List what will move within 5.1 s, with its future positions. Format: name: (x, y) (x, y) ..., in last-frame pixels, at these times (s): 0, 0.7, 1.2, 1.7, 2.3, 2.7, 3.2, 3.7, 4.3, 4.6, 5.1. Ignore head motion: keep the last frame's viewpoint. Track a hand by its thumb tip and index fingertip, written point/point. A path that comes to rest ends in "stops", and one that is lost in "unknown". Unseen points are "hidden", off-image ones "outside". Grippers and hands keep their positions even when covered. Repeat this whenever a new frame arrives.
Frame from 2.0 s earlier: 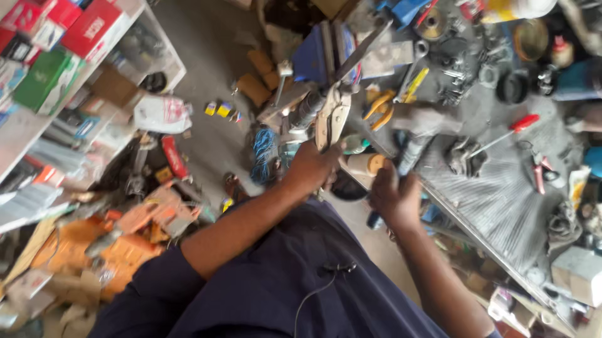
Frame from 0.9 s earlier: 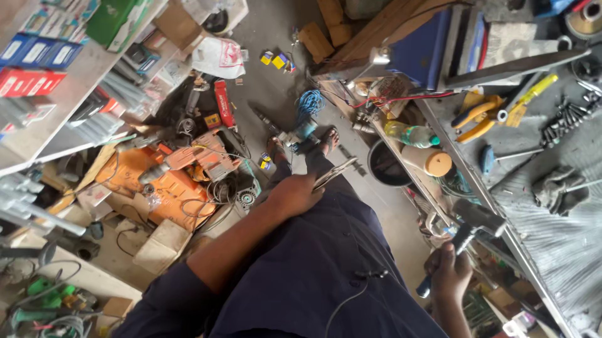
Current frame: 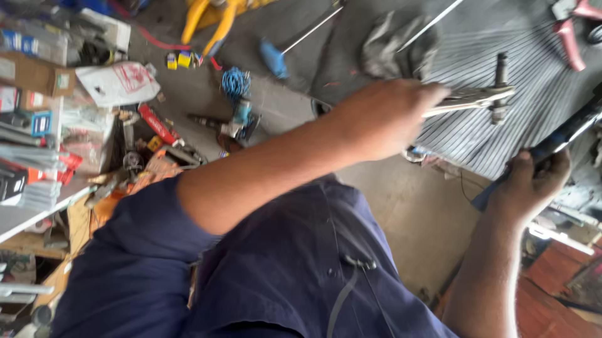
silver locking pliers gripping a metal pin: (466, 100) (504, 78) stops
steel hammer with blue and black handle: (555, 143) (554, 101) (554, 101) (554, 101) (554, 101) (554, 101) (554, 101) (554, 101) (554, 101) (554, 101) (573, 65)
teal and grey demolition hammer with blue cord: (230, 126) (230, 126) (230, 126) (232, 127) (235, 151) (234, 184) (206, 177) (336, 193) (531, 162) outside (590, 194)
left hand: (415, 115)/(441, 90) (239, 174)/(237, 164) (260, 248)/(257, 247) (291, 261)/(290, 261) (223, 200)/(227, 197) (213, 158)/(217, 157) (175, 132)/(183, 135) (269, 139)/(287, 132) (443, 117)/(413, 144) (552, 115)/(532, 102) (540, 86)/(539, 69)
right hand: (526, 157)/(555, 141) (308, 184)/(304, 174) (276, 143)/(276, 137) (248, 136)/(235, 130) (251, 163)/(254, 152) (262, 196)/(282, 206) (225, 214)/(253, 211) (415, 249)/(416, 241) outside outside outside

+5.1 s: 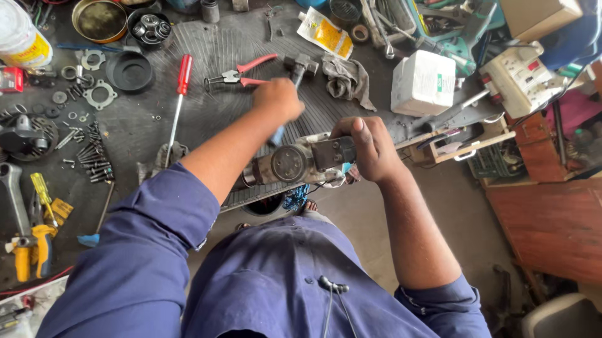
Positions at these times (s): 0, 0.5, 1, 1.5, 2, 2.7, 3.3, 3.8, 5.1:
steel hammer with blue and black handle: (295, 83) (206, 155) (300, 197) (248, 223) (285, 230) (248, 237) (295, 195) (255, 223) (282, 158)
teal and grey demolition hammer with blue cord: (277, 166) (281, 158) (270, 163) (284, 173) (277, 172) (296, 161) (274, 171) (305, 156) (303, 151)
left hand: (294, 104)/(286, 97) (224, 183)/(224, 165) (310, 221)/(298, 219) (268, 243)/(277, 235) (309, 247)/(305, 252) (281, 254)/(284, 249) (304, 215)/(289, 210) (276, 222)/(281, 216) (289, 182)/(287, 184)
right hand: (357, 124)/(337, 137) (335, 174)/(329, 151) (344, 165)/(333, 146) (347, 171)/(336, 152) (350, 176)/(341, 154) (351, 166)/(345, 148) (355, 166)/(352, 150) (356, 161)/(351, 143) (363, 155)/(366, 142)

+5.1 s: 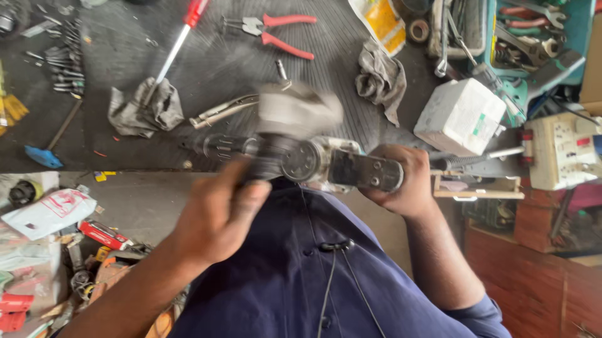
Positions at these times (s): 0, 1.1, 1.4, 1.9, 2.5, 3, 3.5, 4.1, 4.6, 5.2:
steel hammer with blue and black handle: (268, 155) (121, 101) (72, 82) (60, 101) stops
teal and grey demolition hammer with blue cord: (293, 158) (308, 96) (317, 120) (293, 149) (300, 154) (315, 128) (377, 117) (337, 141) (345, 119) (379, 142)
grey cloth rag: (146, 108) (146, 108) (146, 108) (146, 108) (146, 108) (146, 108) (146, 108) (133, 99) (134, 60) (438, 47)
left hand: (263, 190)/(263, 185) (137, 131)/(119, 141) (65, 112)/(61, 105) (225, 190)/(225, 183) (294, 162)/(294, 128) (314, 124)/(313, 93) (363, 151)/(374, 112) (185, 115)/(164, 93) (69, 29)/(95, 32) (416, 85)/(435, 4)
right hand: (361, 179)/(370, 166) (365, 64)/(395, 42) (373, 115)/(398, 75) (384, 196)/(374, 177) (354, 221)/(347, 204) (325, 204)/(326, 183) (354, 171)/(423, 94) (308, 148)/(327, 117) (308, 130)/(328, 101) (298, 129)/(311, 96)

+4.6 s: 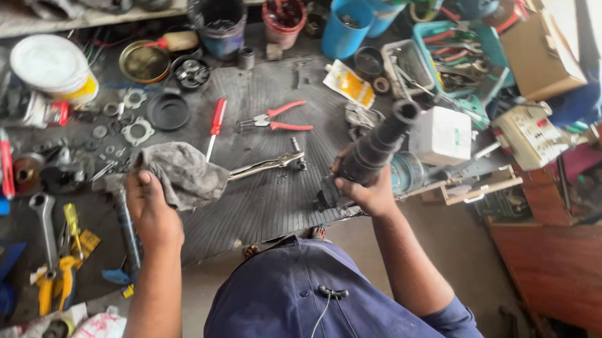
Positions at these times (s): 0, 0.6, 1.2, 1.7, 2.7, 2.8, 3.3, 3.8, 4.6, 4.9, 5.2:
teal and grey demolition hammer with blue cord: (362, 167) (394, 176) (389, 178) (390, 182) (382, 178) (384, 176) (356, 170) (390, 179) (372, 193) (378, 194) (378, 204)
grey cloth rag: (183, 175) (411, 110) (438, 119) (425, 118) (366, 91) (365, 76) (244, 60) (378, 149) (247, 149) (279, 166) (277, 174)
left hand: (148, 168)/(160, 164) (417, 135)/(414, 94) (492, 92)/(472, 117) (475, 132)/(453, 123) (393, 90)/(389, 75) (399, 71)/(393, 55) outside (411, 154)/(419, 125) (287, 127)/(284, 109) (309, 147)/(293, 129) (297, 164)/(288, 158)
right hand: (337, 184)/(344, 158) (329, 186)/(331, 159) (329, 189)/(330, 175) (330, 197)/(328, 159) (325, 189)/(319, 173) (333, 180)/(328, 153) (330, 191)/(327, 170) (330, 200)/(329, 173) (341, 219)/(340, 199) (349, 224)/(348, 197) (348, 233)/(352, 209)

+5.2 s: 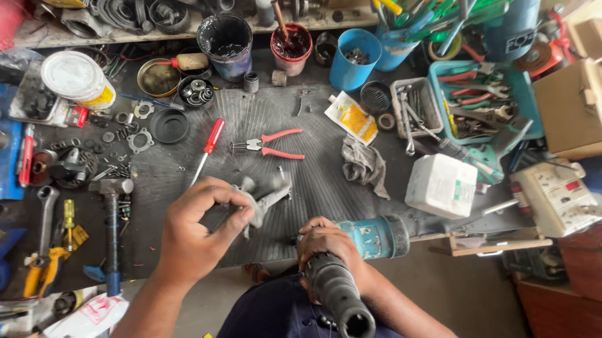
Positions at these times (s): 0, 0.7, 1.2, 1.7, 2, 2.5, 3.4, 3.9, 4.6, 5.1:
teal and grey demolition hammer with blue cord: (337, 258) (338, 261) (373, 244) (331, 181) (337, 200) (348, 233) (332, 244) (340, 252) (338, 253) (332, 249)
grey cloth rag: (246, 207) (215, 181) (340, 277) (330, 182) (326, 187) (317, 195) (157, 175) (146, 182) stops
left hand: (247, 208)/(239, 201) (213, 159)/(206, 149) (362, 307)/(438, 308) (410, 302)/(452, 248) (404, 299)/(459, 248) (285, 270)/(364, 267) (106, 200)/(110, 178) (237, 171)/(237, 166) (239, 174)/(235, 171) (233, 157)/(226, 152)
right hand: (300, 283)/(306, 260) (299, 282)/(304, 259) (305, 267)/(301, 242) (323, 248)/(319, 228) (332, 244)/(327, 228) (307, 251)/(304, 224) (300, 247)/(321, 224) (311, 251)/(327, 231) (306, 254)/(325, 235) (304, 246)/(327, 220)

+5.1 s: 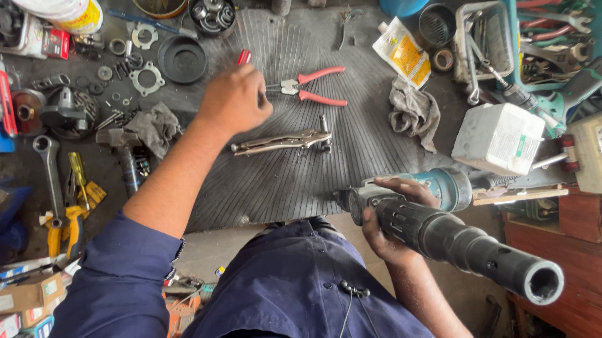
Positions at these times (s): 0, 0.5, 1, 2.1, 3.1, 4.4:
teal and grey demolition hammer with blue cord: (404, 216) (406, 202) (397, 158) (382, 137) (382, 137) hidden
left hand: (263, 100)/(255, 94) (252, 69)/(251, 59) (221, 207)/(222, 196) (286, 228)/(280, 212) outside (151, 258)/(152, 255)
right hand: (366, 210)/(399, 184) (355, 209)/(385, 168) (379, 166)/(391, 157) (323, 242)/(309, 224) (269, 242)/(272, 224) (189, 220)/(190, 212)

